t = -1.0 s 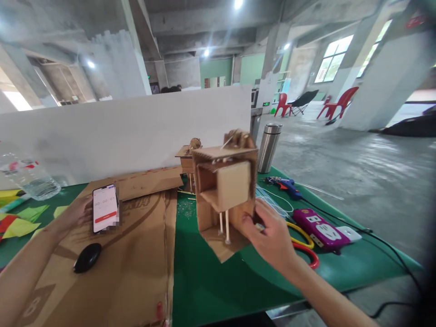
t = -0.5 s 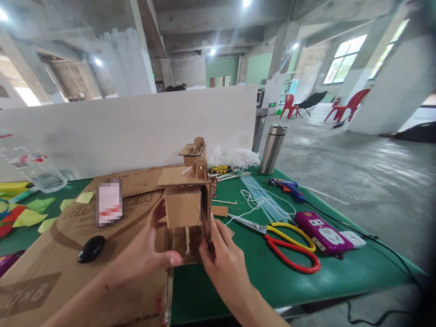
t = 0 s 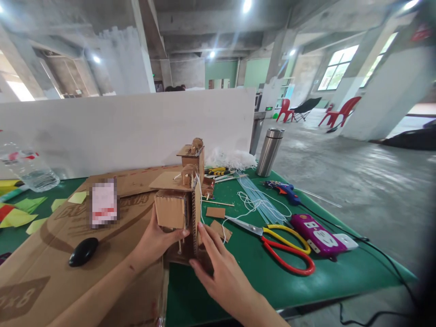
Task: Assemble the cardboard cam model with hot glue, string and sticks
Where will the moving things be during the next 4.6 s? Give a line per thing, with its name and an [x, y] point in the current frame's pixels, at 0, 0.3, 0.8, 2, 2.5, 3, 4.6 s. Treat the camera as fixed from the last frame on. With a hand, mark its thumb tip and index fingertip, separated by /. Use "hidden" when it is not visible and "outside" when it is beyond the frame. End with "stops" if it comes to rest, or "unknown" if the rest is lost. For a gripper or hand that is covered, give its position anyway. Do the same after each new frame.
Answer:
cardboard cam model with string: [178, 213] [180, 218] [178, 224] [176, 226] [174, 227] [177, 228] [162, 234]
blue hot glue gun: [285, 191] [285, 191] [284, 187] [283, 184] [251, 232] [239, 236] [237, 227]
left hand: [189, 228]/[172, 202] [188, 233]/[180, 214] [180, 256]/[178, 242] [186, 264]/[184, 253] [174, 260]/[185, 265] [181, 256]/[188, 257] [166, 269]/[177, 267]
right hand: [196, 260]/[198, 223] [255, 214]/[250, 205] [284, 190]/[286, 189] [280, 187]/[285, 190] [258, 239]/[258, 230] [246, 248]/[249, 235] [243, 237]/[249, 229]

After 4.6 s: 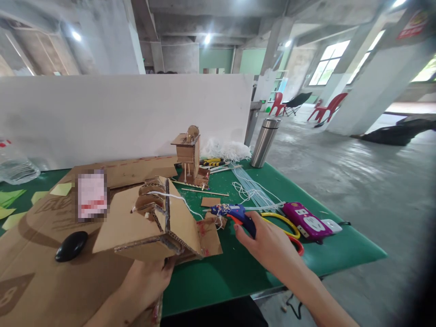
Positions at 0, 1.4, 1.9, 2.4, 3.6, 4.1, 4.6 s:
cardboard cam model with string: [155, 225] [144, 223] [149, 223] [162, 222] [188, 244] stops
blue hot glue gun: [234, 215] [236, 210] [240, 204] [250, 221] [263, 238] [262, 238] [259, 240]
left hand: [161, 260]/[172, 257] [153, 261]/[174, 247] [160, 260]/[171, 257] [170, 248]/[175, 259] unknown
right hand: [238, 225]/[244, 217] [237, 217]/[244, 209] [242, 215]/[247, 204] [248, 235]/[257, 220] [260, 249]/[258, 237] [260, 250]/[259, 239] [258, 253]/[256, 237]

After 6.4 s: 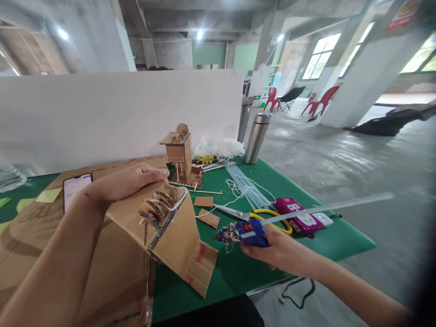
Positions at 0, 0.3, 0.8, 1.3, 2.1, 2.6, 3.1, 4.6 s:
blue hot glue gun: [248, 233] [239, 231] [233, 229] [231, 231] [234, 231] [238, 232] [240, 233] [249, 235]
right hand: [240, 248]/[246, 246] [234, 250]/[244, 245] [232, 246]/[238, 241] [234, 249]/[237, 243] [237, 249]/[241, 245] [241, 249]/[246, 247] [244, 249]/[250, 247] [254, 253]/[258, 250]

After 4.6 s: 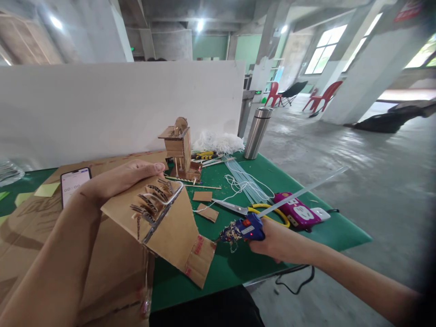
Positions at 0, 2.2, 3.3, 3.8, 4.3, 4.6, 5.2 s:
blue hot glue gun: [247, 229] [237, 230] [274, 170] [285, 171] [277, 171] [274, 171] [270, 175]
right hand: [251, 245]/[255, 243] [235, 245]/[241, 241] [271, 184]/[270, 187] [279, 169]/[277, 176] unknown

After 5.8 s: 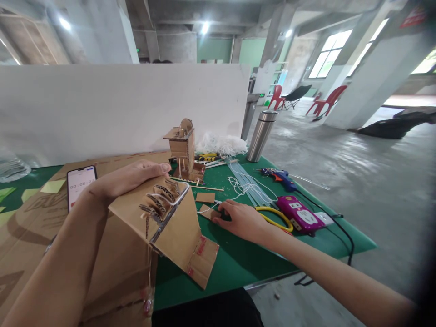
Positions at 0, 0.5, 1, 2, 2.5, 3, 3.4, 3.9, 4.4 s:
small cardboard rectangle: [209, 213] [223, 224] [249, 228] [208, 236] stops
left hand: [171, 167]/[165, 188] [171, 167]/[164, 189] [173, 166]/[184, 168] unknown
right hand: [215, 218]/[220, 216] [230, 223]/[234, 223] [257, 231]/[266, 236] [217, 238]/[225, 243] [217, 239]/[224, 246] [214, 238]/[224, 246] [216, 238]/[224, 249] [214, 236]/[216, 245] [214, 238]/[223, 247]

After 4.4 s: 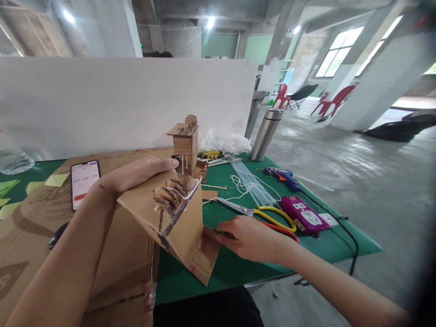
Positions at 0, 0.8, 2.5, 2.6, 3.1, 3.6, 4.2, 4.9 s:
cardboard cam model with string: [173, 222] [173, 222] [172, 218] [172, 218] [172, 215] [181, 210] [184, 207] [184, 201]
right hand: [216, 235]/[225, 245] [222, 239]/[214, 236] [220, 236]/[212, 238] [220, 237]/[212, 238] [218, 238]/[210, 237] [219, 245]/[214, 243] [211, 244]/[216, 252] [207, 248]/[214, 253]

